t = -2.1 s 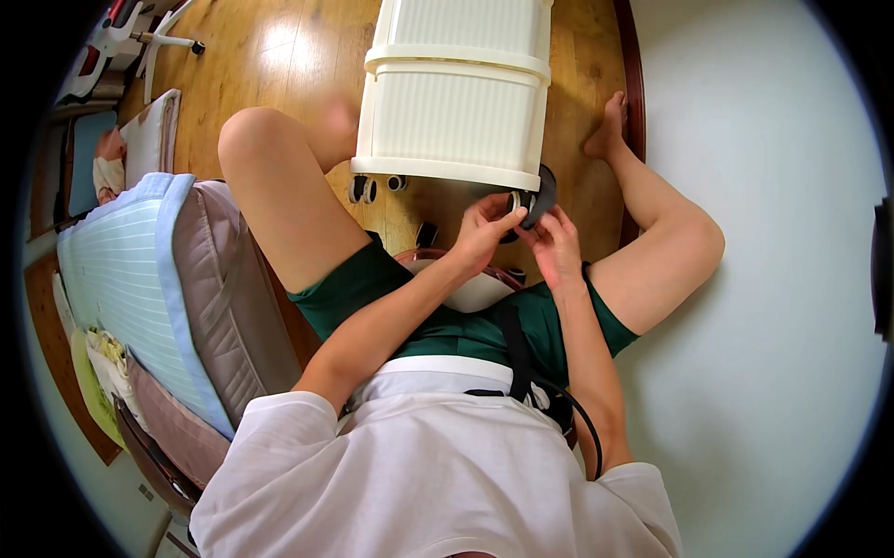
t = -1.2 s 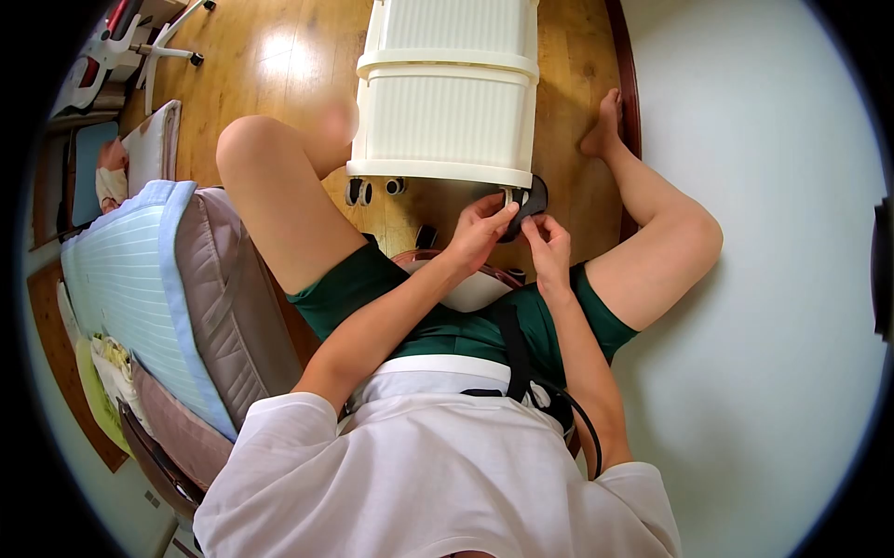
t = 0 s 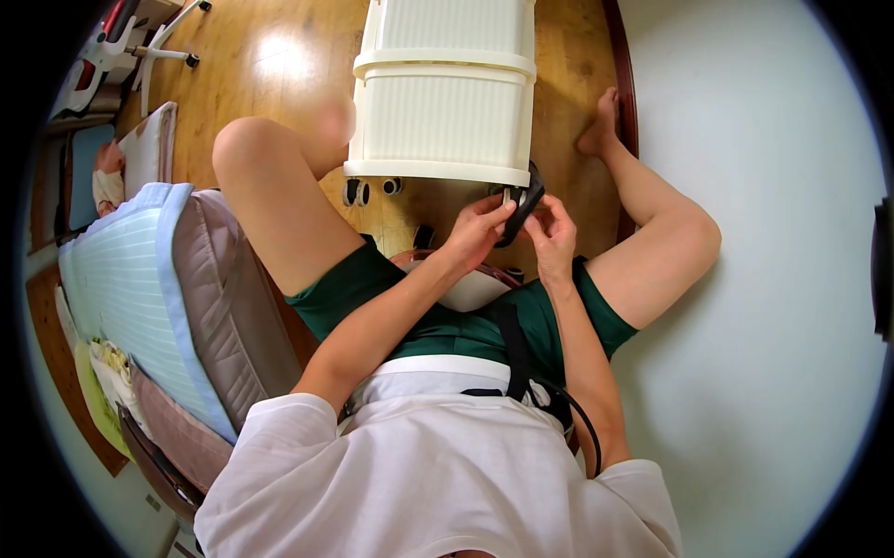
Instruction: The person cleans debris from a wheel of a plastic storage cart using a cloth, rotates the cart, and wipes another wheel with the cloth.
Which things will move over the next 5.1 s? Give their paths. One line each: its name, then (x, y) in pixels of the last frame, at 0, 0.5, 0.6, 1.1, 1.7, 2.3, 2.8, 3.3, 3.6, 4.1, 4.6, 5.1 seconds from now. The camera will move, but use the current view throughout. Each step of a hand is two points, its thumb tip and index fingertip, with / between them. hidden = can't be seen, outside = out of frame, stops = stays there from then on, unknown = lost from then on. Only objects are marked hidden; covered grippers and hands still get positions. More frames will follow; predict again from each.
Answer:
right hand: (523, 216)/(532, 197) (525, 208)/(529, 205) (535, 202)/(536, 205) (554, 201)/(547, 202) (527, 199)/(530, 203) (547, 197)/(540, 200) (563, 203)/(555, 201) (530, 207)/(537, 190) (527, 204)/(530, 201) (531, 205)/(534, 204) (530, 217)/(533, 208) (539, 210)/(542, 205)

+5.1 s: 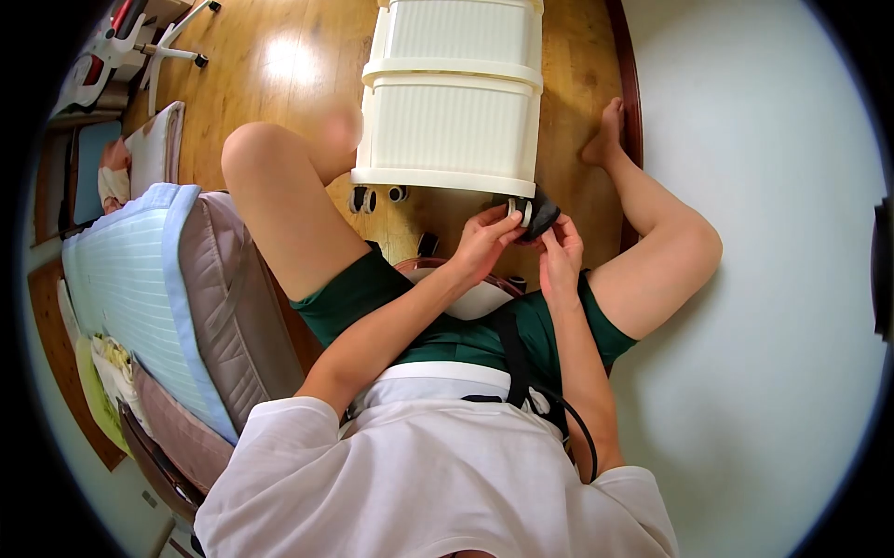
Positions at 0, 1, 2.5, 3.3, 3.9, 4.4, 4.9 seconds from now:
right hand: (543, 221)/(546, 216) (547, 222)/(547, 215) (541, 212)/(540, 204) (529, 222)/(533, 212) (553, 221)/(553, 210) (552, 210)/(546, 203) (561, 211)/(546, 204)

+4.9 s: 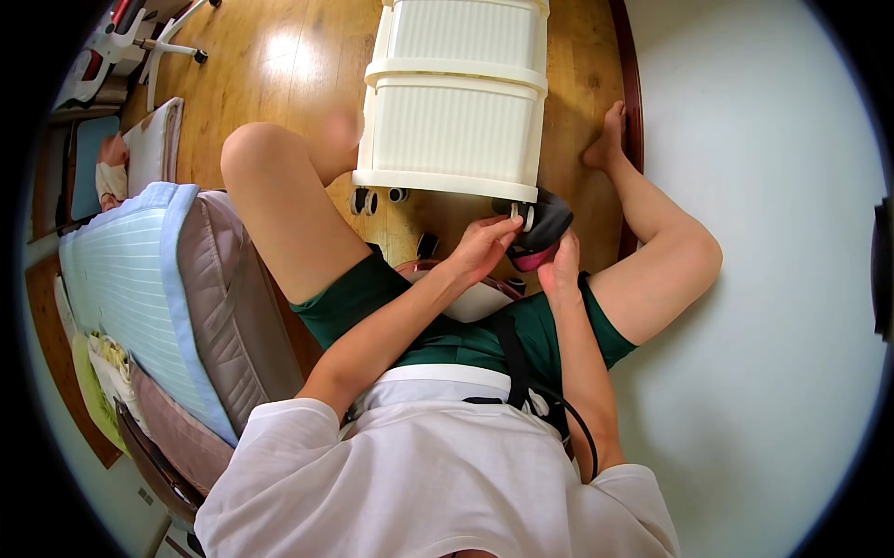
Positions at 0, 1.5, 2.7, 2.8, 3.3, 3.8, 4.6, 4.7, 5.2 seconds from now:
left hand: (516, 218)/(523, 213) (520, 220)/(521, 212) (519, 217)/(526, 211) (518, 217)/(523, 211) (516, 220)/(517, 215) (516, 216)/(523, 217) (513, 213)/(523, 222) (513, 216)/(519, 223) (493, 209)/(508, 207)
right hand: (563, 216)/(548, 208) (539, 211)/(537, 205) (550, 220)/(550, 213) (544, 220)/(546, 213) (528, 225)/(538, 216) (527, 238)/(535, 224) (537, 222)/(540, 217) (540, 212)/(542, 211) (557, 220)/(554, 218)

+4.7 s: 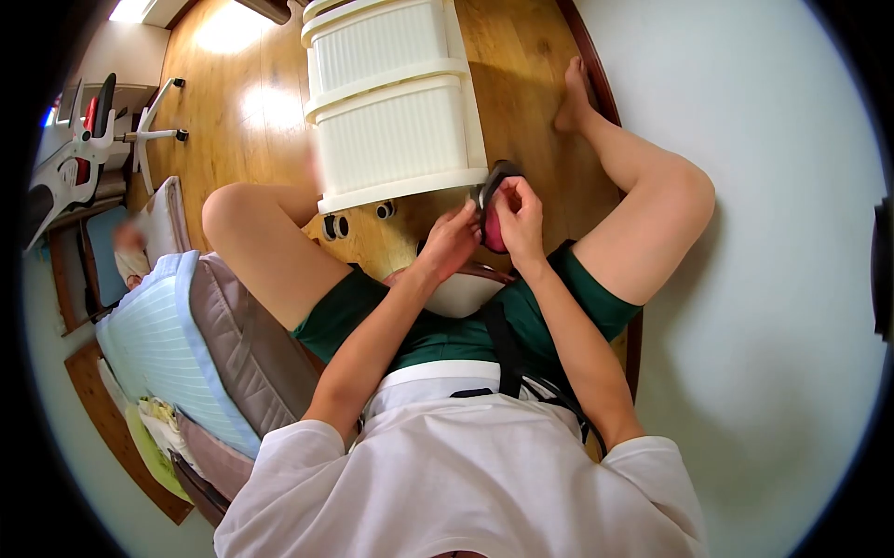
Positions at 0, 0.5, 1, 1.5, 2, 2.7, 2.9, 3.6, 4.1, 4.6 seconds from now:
dark gray and pink cloth: (493, 204) (507, 222) (516, 208) (506, 204) (514, 201) (512, 210) (511, 212) (506, 211) (506, 209) (504, 202)
left hand: (468, 202)/(478, 207) (448, 201)/(465, 195) (472, 200)/(488, 194) (472, 201)/(485, 195) (472, 199)/(486, 197) (467, 202)/(477, 194) (476, 205)/(480, 196) (471, 201)/(482, 193) stops
right hand: (496, 191)/(497, 189) (522, 193)/(518, 193) (533, 190)/(517, 183) (526, 194)/(513, 184) (542, 200)/(535, 188) (515, 196)/(509, 182) (504, 199)/(502, 191) (501, 212)/(509, 206) (500, 205)/(501, 207) (497, 196)/(490, 191)

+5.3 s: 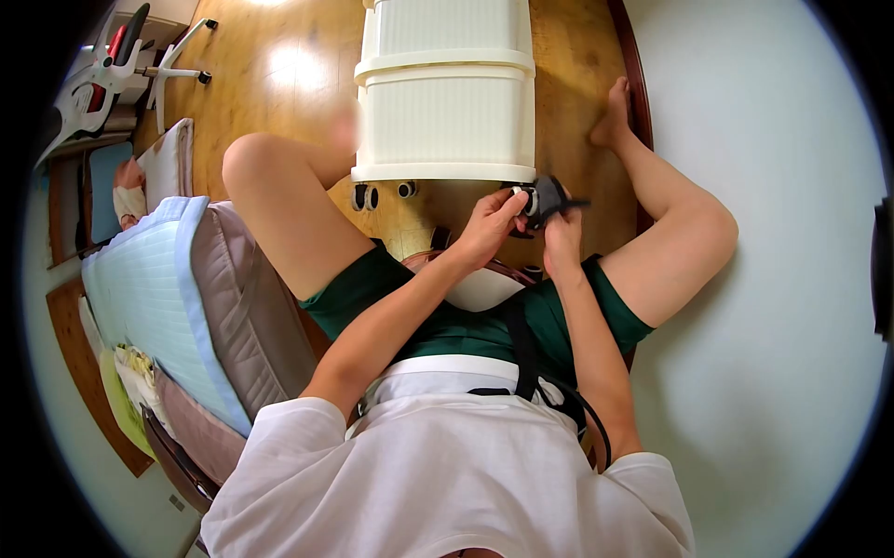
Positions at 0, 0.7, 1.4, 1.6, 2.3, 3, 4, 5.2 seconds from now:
left hand: (522, 194)/(533, 204) (523, 197)/(532, 207) (520, 193)/(531, 207) (519, 193)/(531, 201) (533, 216)/(522, 186) (535, 216)/(519, 186) stops

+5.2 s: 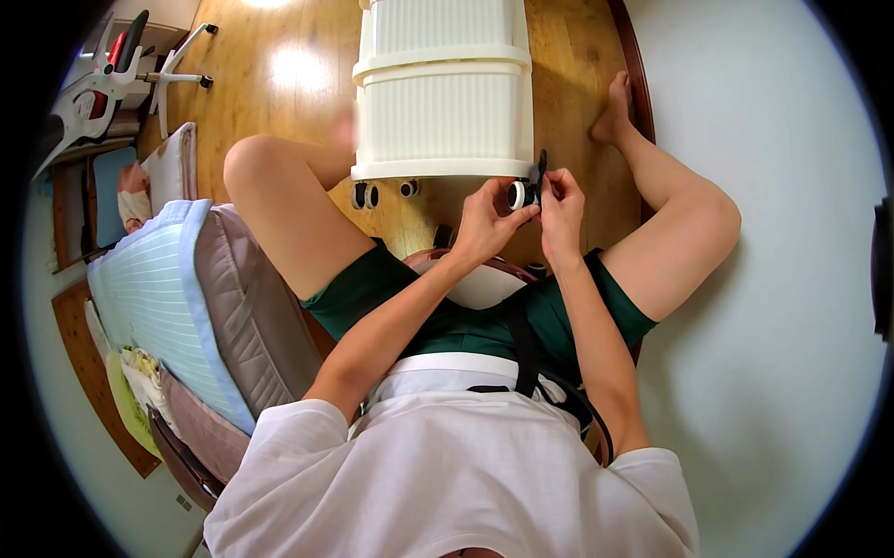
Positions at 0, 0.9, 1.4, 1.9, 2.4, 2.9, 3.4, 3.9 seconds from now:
dark gray and pink cloth: (539, 184) (545, 201) (545, 201) (546, 190) (546, 186) (554, 192) (552, 202) (543, 211)
left hand: (534, 209)/(514, 184) (533, 211)/(513, 186) (532, 212)/(515, 186) (530, 208)/(520, 180) (529, 198)/(517, 183) (520, 191)/(521, 181) (523, 199)/(522, 187) (523, 198)/(522, 183)
right hand: (542, 178)/(544, 184) (544, 192)/(544, 197) (541, 205)/(540, 191) (547, 183)/(542, 181) (547, 182)/(542, 179) (556, 188)/(553, 181) (541, 203)/(541, 197) (573, 196)/(550, 198)

